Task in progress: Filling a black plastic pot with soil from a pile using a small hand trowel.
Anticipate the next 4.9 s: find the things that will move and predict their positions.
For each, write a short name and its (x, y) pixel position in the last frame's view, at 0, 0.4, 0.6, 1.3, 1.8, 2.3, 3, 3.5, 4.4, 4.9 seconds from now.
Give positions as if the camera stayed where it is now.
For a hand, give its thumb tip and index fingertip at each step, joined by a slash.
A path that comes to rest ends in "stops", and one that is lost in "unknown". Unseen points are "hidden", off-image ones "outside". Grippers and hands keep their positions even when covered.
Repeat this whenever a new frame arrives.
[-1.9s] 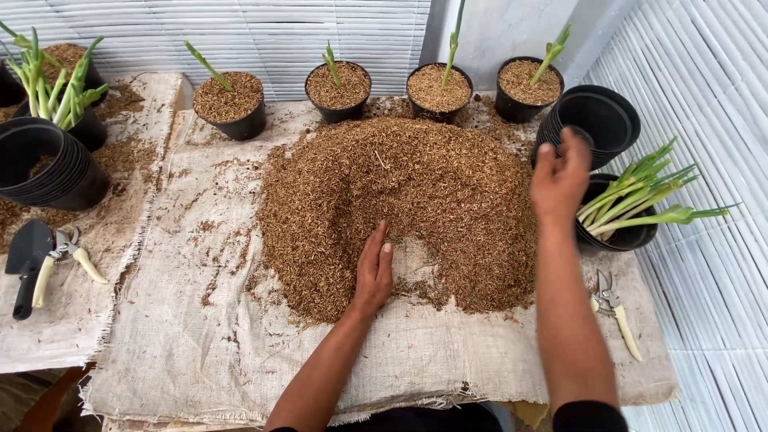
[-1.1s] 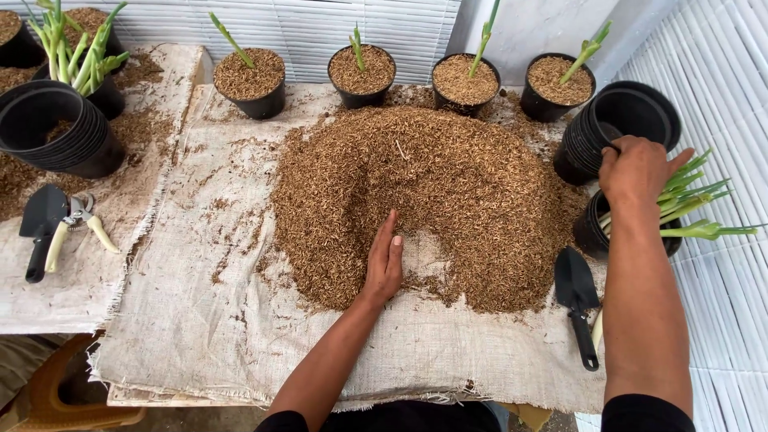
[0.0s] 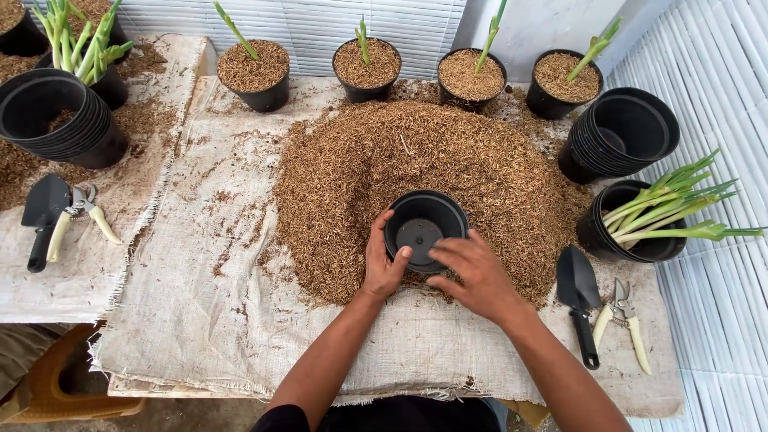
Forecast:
black hand trowel: (580, 300) (577, 296) (578, 299) (581, 256) (582, 257) (548, 296) (485, 246) (490, 225) (532, 244) (497, 250)
left hand: (409, 249)/(391, 212) (409, 253)/(384, 207) (408, 253)/(385, 207) (412, 257)/(387, 211) (411, 253)/(389, 212) (412, 252)/(390, 212) (420, 255)/(389, 211) (432, 273)/(391, 207) stops
right hand: (426, 279)/(426, 257) (562, 297)/(585, 290) (567, 318)/(585, 307) (576, 297)/(601, 267) (590, 298)/(603, 272) (567, 321)/(567, 305) (502, 264)/(501, 251) (514, 253)/(512, 232) (549, 267)/(553, 249) (505, 279)/(508, 269)

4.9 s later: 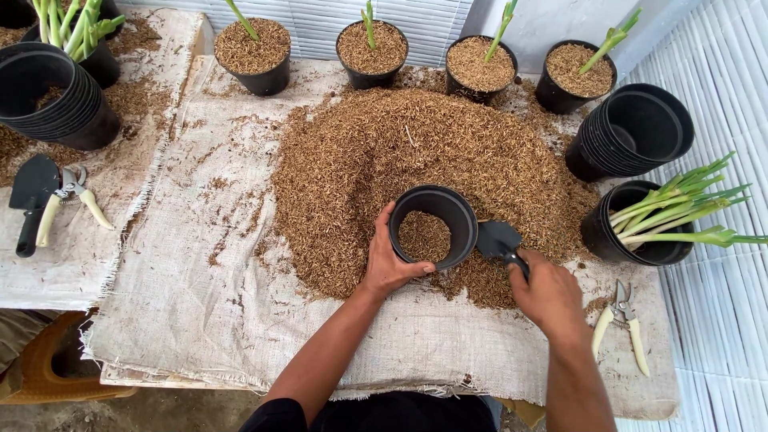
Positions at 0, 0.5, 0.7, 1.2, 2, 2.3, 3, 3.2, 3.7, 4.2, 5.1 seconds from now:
black hand trowel: (504, 248) (496, 216) (490, 220) (505, 215) (486, 209) (497, 183) (447, 212) (448, 215) (444, 208) (476, 199) (441, 222)
right hand: (510, 278)/(513, 267) (500, 239)/(506, 226) (499, 235)/(502, 225) (521, 239)/(522, 224) (501, 233)/(503, 211) (475, 206)/(481, 195) (448, 220)/(451, 230) (450, 221)/(452, 230) (445, 212)/(447, 212) (472, 206)/(481, 221) (440, 224)/(446, 229)

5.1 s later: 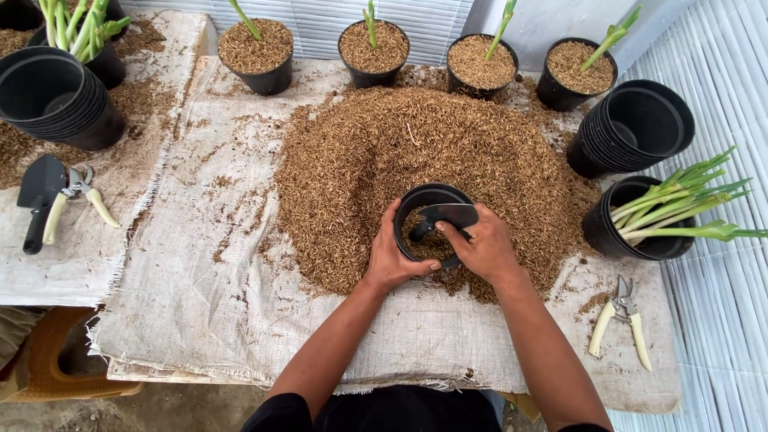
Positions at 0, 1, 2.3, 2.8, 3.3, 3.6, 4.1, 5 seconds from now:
black hand trowel: (442, 220) (473, 198) (444, 219) (436, 213) (449, 200) (466, 199) (477, 198) (453, 217)
right hand: (441, 221)/(447, 226) (473, 204)/(479, 211) (439, 223)/(447, 238) (435, 217)/(439, 223) (452, 206)/(458, 214) (467, 204)/(473, 217) (476, 204)/(483, 211) (458, 220)/(460, 229)

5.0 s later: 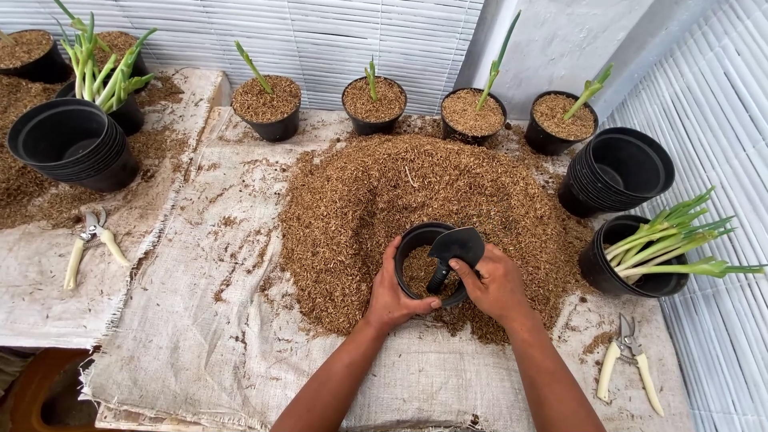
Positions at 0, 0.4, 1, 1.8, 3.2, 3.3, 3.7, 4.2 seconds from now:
black hand trowel: (451, 254) (462, 241) (443, 246) (507, 199) (497, 236) (496, 238) (520, 279) (487, 245)
right hand: (456, 257)/(458, 266) (463, 249)/(468, 259) (442, 251)/(452, 267) (490, 224)/(488, 220) (509, 264)/(514, 242) (513, 264)/(514, 243) (539, 294)/(542, 293) (491, 268)/(495, 262)

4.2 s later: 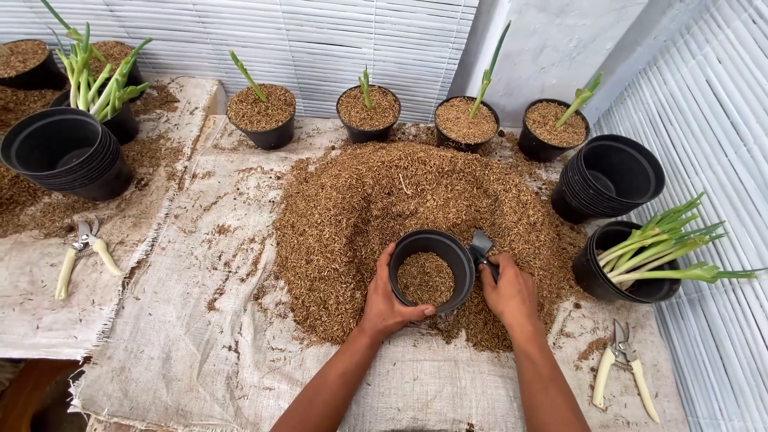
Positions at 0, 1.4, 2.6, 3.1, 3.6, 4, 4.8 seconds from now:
black hand trowel: (481, 250) (473, 264) (448, 245) (441, 248) (446, 245) (462, 243) (458, 253)
right hand: (485, 272)/(489, 266) (504, 287)/(499, 275) (444, 260)/(458, 282) (436, 259)/(453, 289) (444, 250)/(457, 268) (461, 250)/(470, 263) (456, 259)/(474, 285)

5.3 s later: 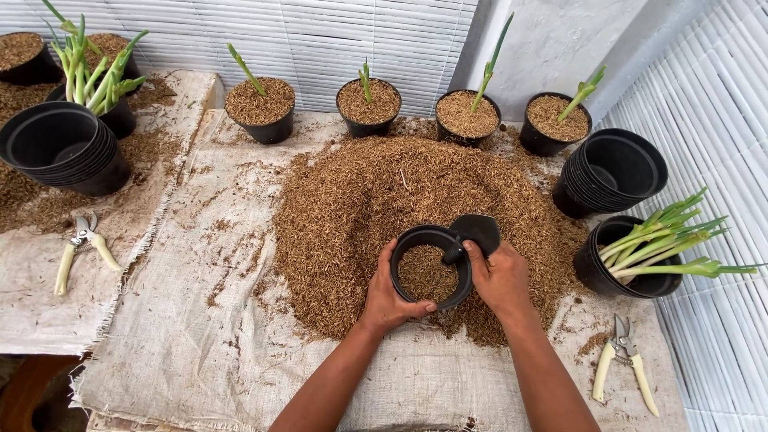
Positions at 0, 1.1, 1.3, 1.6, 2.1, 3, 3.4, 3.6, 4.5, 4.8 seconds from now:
black hand trowel: (469, 239) (432, 232) (430, 240) (434, 250) (447, 250) (460, 250) (473, 247) (472, 246) (468, 250) (472, 242)
right hand: (465, 245)/(478, 273) (429, 243)/(444, 273) (425, 249)/(445, 278) (431, 254)/(451, 281) (446, 253)/(464, 279) (457, 257)/(473, 279) (469, 252)/(484, 278) (470, 252)/(486, 279) (462, 256)/(483, 288) (467, 249)/(485, 282)

